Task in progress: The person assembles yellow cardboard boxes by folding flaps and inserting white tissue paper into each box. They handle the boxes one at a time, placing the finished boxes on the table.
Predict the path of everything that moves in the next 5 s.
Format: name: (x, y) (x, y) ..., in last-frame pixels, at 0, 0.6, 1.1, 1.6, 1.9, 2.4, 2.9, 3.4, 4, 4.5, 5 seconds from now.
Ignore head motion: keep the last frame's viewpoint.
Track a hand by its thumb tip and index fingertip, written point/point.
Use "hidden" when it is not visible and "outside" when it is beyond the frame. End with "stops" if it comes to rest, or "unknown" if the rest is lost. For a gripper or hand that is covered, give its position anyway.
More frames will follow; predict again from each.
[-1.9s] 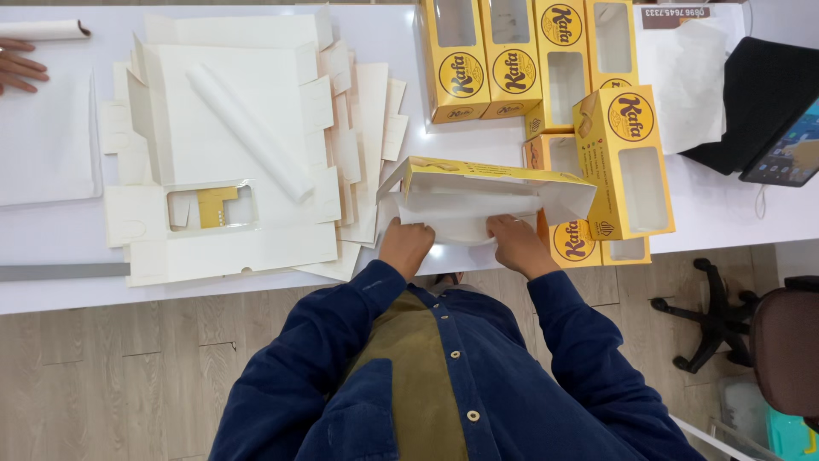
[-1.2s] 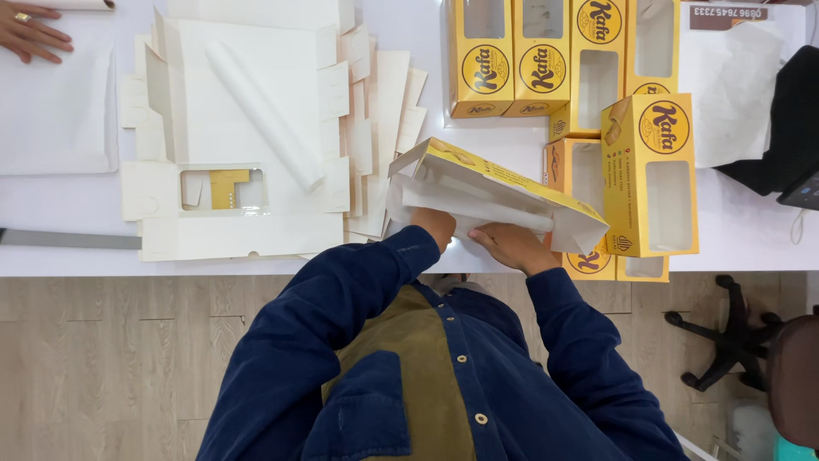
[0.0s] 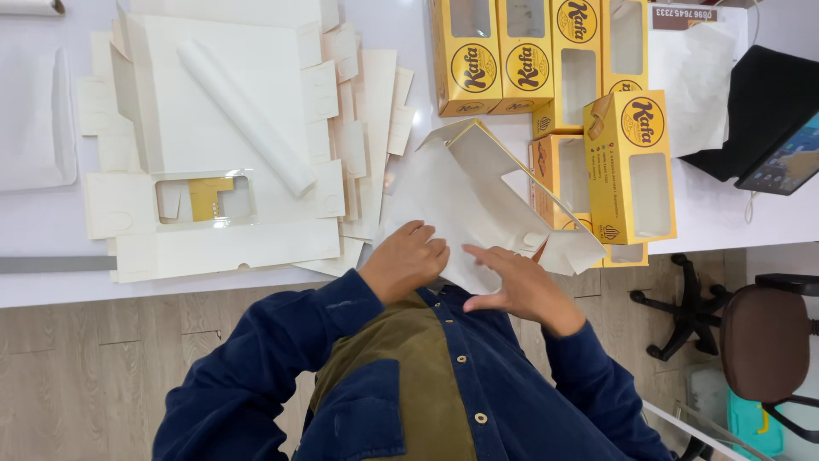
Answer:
yellow Kafa window box: (499, 202) (495, 201) (504, 200) (501, 203) (492, 219) (478, 238) (492, 201) (513, 206) (481, 215) (465, 218) (473, 229)
white tissue paper sheet: (454, 224) (444, 239) (477, 220) (483, 222) (472, 234) (469, 253) (486, 221) (486, 223) (462, 231) (455, 235) (458, 247)
left hand: (434, 255)/(439, 253) (416, 261)/(426, 256) (447, 231)/(470, 214) (437, 236)/(454, 213) (424, 250)/(431, 237) (430, 273)/(431, 276) (454, 252)/(464, 234) (428, 239)/(443, 230) (414, 250)/(422, 247) (417, 268)/(424, 270) (441, 284)/(435, 261)
right hand: (464, 308)/(465, 248) (483, 233)/(486, 217) (520, 209)/(513, 194) (469, 273)/(486, 230) (492, 261)/(482, 226) (509, 268)/(491, 266) (493, 259)/(481, 216) (503, 244)/(499, 227) (477, 278)/(486, 221) (473, 249)/(471, 227) (499, 242)/(492, 227)

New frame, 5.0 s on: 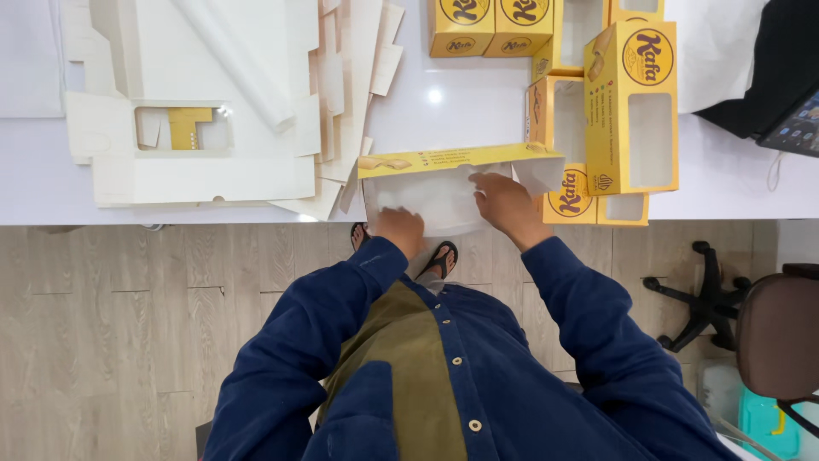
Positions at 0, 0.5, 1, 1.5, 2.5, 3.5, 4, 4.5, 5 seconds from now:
yellow Kafa window box: (454, 182) (467, 183) (463, 179) (469, 168) (451, 164) (452, 175) (476, 143) (499, 134) (468, 153)
white tissue paper sheet: (438, 201) (455, 209) (456, 205) (456, 187) (444, 184) (442, 198) (461, 164) (494, 160) (457, 173)
left hand: (420, 239)/(417, 218) (428, 242)/(440, 216) (431, 233)/(435, 202) (435, 221)/(441, 193) (359, 187)/(343, 157) (379, 199)/(357, 152) (394, 159)/(370, 106) (442, 152)/(430, 127) (591, 195)/(558, 186)
right hand: (477, 193)/(473, 179) (476, 182)/(486, 182) (427, 224)/(449, 191) (456, 219)/(444, 186) (542, 146)/(541, 119) (534, 184)/(548, 152) (557, 159)/(577, 137) (573, 147)/(587, 127) (544, 187)/(564, 139)

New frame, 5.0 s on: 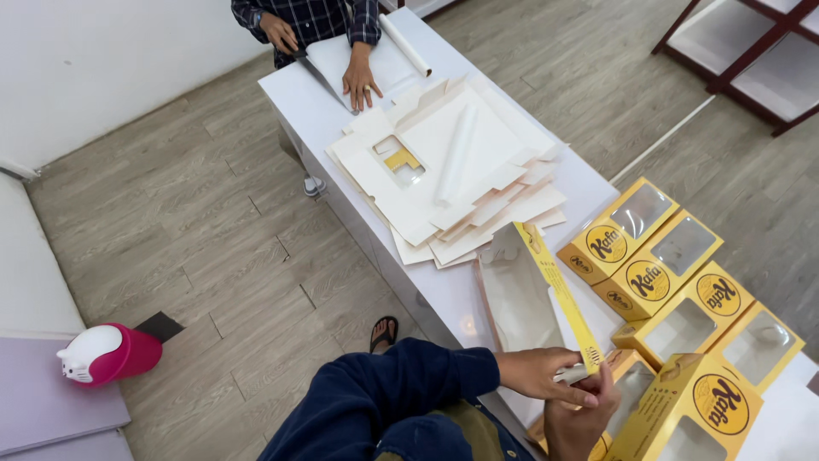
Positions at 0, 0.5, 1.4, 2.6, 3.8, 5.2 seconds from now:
yellow Kafa window box: (537, 305) (550, 297) (543, 302) (560, 298) (508, 248) (564, 309)
white tissue paper sheet: (520, 309) (533, 299) (518, 297) (538, 282) (491, 238) (546, 298)
left hand: (593, 401)/(577, 385) (578, 356)/(570, 368) (570, 353)/(574, 340) (558, 320)/(570, 309) (510, 277)/(519, 269) (580, 342)/(593, 333)
right hand: (567, 386)/(609, 366) (557, 375)/(603, 359) (596, 370)/(633, 361) (579, 340)/(643, 340) (523, 309)/(561, 306) (591, 347)/(629, 329)

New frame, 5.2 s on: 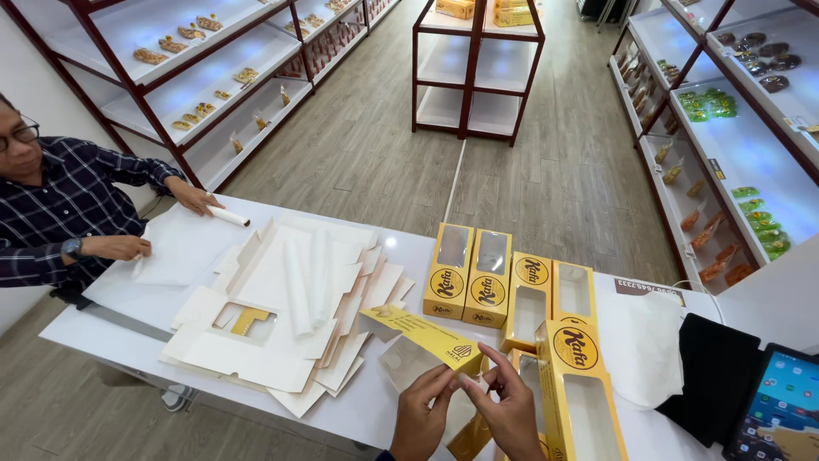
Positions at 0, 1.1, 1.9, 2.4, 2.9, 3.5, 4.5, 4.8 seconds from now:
yellow Kafa window box: (429, 365) (436, 364) (368, 356) (359, 366) (391, 372) (398, 343) (403, 336) (404, 337)
white tissue paper sheet: (412, 366) (423, 373) (353, 367) (346, 378) (383, 393) (372, 375) (376, 384) (358, 380)
left hand: (454, 383)/(459, 369) (455, 395)/(466, 378) (417, 370)/(417, 361) (420, 385)/(422, 367) (334, 377)/(317, 347) (347, 362)/(348, 350) (364, 355)/(365, 339) (361, 355)/(355, 338)
right hand: (465, 380)/(479, 345) (471, 399)/(495, 356) (415, 379)/(443, 344) (407, 389)/(414, 380) (475, 390)/(485, 381) (404, 357)/(414, 350) (397, 370)/(405, 368) (371, 367)/(384, 370)

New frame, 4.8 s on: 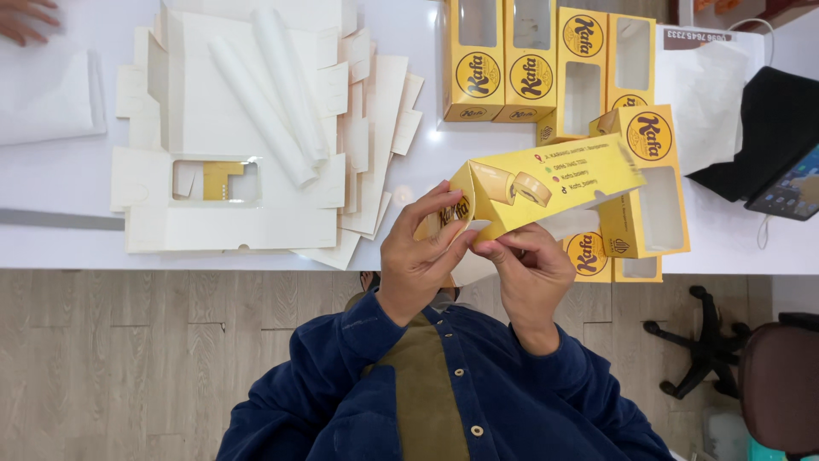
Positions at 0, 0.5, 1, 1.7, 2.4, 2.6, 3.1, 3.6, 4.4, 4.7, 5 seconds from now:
yellow Kafa window box: (531, 199) (520, 243) (507, 218) (509, 217) (477, 232) (498, 243) (506, 194) (495, 170) (475, 204) stops
white tissue paper sheet: (476, 265) (465, 277) (517, 253) (525, 242) (459, 250) (475, 252) (488, 169) (468, 193) (443, 224) (447, 217) (452, 210)
left hand: (474, 235)/(467, 217) (468, 232)/(454, 194) (425, 207)/(420, 195) (434, 203)/(428, 207) (418, 183)/(423, 167) (454, 193)/(469, 165) (433, 267)/(419, 199) (426, 203)/(404, 123) (411, 223)/(397, 174) (409, 227)/(398, 172) (412, 208)/(395, 167)
right hand: (478, 240)/(496, 240) (476, 220)/(483, 213) (440, 202)/(437, 194) (446, 203)/(438, 187) (537, 253)/(562, 198) (529, 244)/(552, 201) (545, 219)/(594, 202) (591, 203)/(588, 154) (526, 239)/(550, 191) (531, 240)/(563, 179) (552, 198)/(564, 176)

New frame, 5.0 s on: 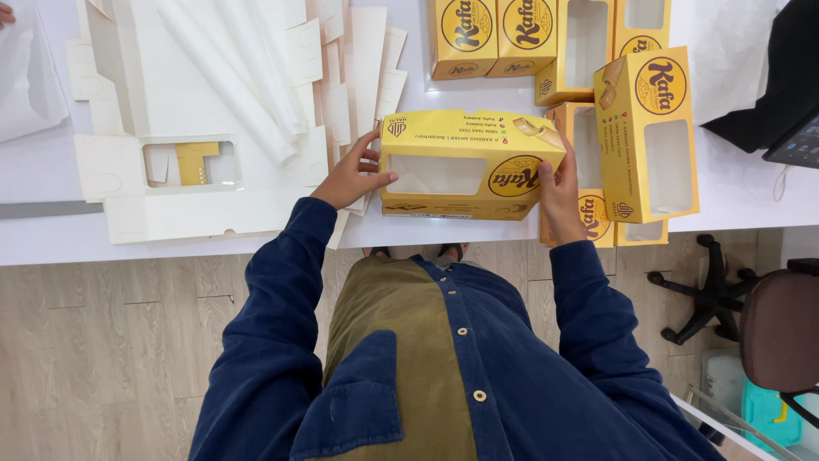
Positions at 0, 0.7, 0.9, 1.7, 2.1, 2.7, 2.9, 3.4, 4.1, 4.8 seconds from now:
yellow Kafa window box: (466, 165) (464, 174) (462, 177) (466, 153) (470, 169) (460, 175) (457, 180) (453, 175) (455, 184) (459, 192)
white tissue paper sheet: (438, 175) (436, 190) (437, 191) (439, 175) (462, 139) (458, 145) (448, 159) (426, 190) (430, 193) (438, 198)
left hand: (394, 177)/(374, 131) (396, 199)/(376, 146) (400, 201)/(377, 150) (396, 187)/(370, 132) (400, 208)/(391, 141) (386, 208)/(370, 143) (384, 211)/(367, 148) (389, 191)/(369, 154) (401, 168)/(378, 166) (399, 178)/(387, 147)
right hand: (545, 156)/(560, 129) (532, 169)/(540, 146) (533, 176)/(537, 154) (535, 171)/(556, 154) (514, 199)/(532, 167) (512, 205)/(521, 167) (509, 223)/(516, 176) (508, 201)/(511, 195) (523, 170)/(519, 178) (546, 164)/(549, 143)

